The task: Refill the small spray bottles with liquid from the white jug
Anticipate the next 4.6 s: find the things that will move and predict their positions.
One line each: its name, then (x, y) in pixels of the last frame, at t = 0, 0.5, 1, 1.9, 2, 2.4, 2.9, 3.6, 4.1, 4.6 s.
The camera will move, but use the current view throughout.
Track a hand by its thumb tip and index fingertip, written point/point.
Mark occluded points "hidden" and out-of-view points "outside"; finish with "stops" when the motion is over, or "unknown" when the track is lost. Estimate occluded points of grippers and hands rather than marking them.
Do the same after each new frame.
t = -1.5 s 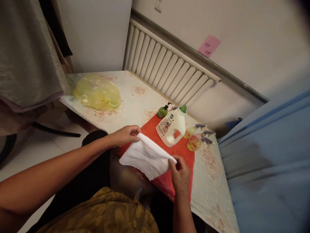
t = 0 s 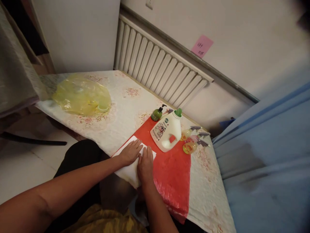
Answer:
left hand: (138, 152)/(143, 146) (138, 152)/(143, 146) (137, 153)/(142, 146) (138, 153)/(142, 146) (138, 153)/(142, 146) (138, 153)/(142, 146) (137, 152)/(142, 146) (138, 152)/(142, 146) (138, 152)/(142, 146) (144, 138)/(146, 139)

